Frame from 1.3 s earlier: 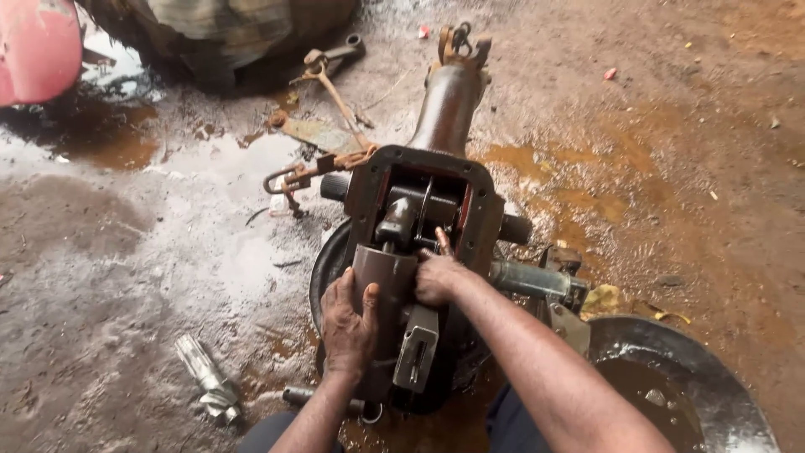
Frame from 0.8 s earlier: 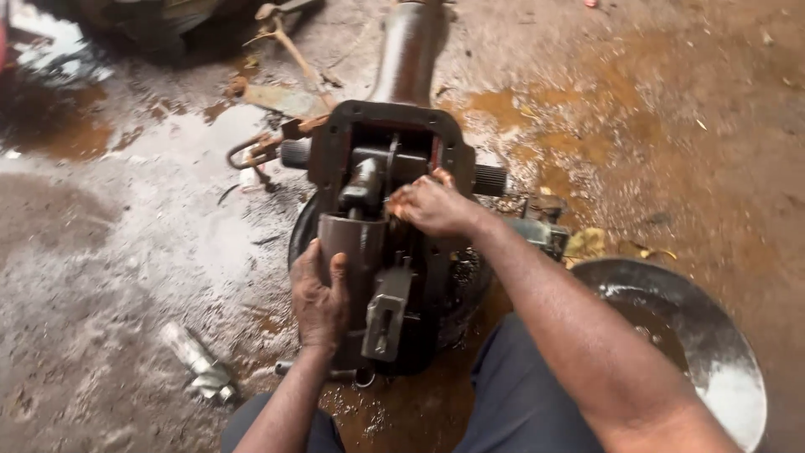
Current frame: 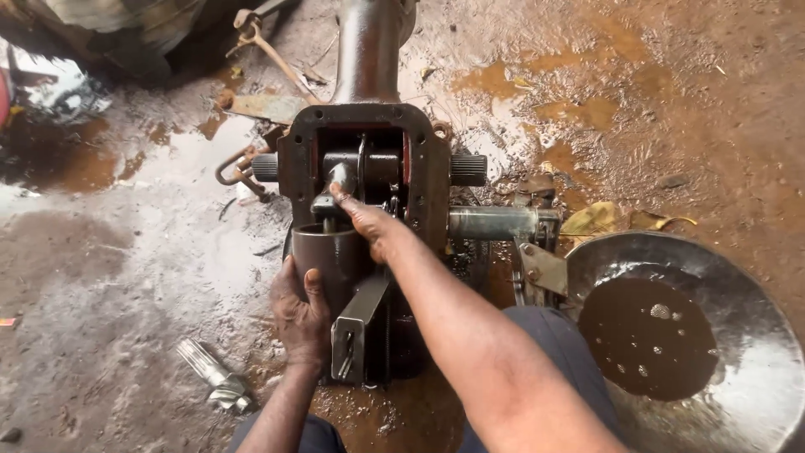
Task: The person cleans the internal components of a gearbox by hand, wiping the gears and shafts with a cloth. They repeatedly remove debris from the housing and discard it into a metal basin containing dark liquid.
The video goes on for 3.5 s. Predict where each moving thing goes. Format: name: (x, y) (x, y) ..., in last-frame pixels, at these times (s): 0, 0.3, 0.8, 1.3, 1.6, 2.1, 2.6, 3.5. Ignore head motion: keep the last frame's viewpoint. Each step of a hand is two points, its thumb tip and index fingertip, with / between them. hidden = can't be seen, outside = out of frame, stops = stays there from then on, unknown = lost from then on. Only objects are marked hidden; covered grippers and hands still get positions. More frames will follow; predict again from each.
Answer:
right hand: (333, 186)/(326, 212) (342, 181)/(319, 214) (342, 182)/(322, 219) (377, 226)/(361, 227) (373, 252)/(380, 252) (381, 257)/(388, 257) (375, 247)/(382, 253) (343, 194)/(355, 211)

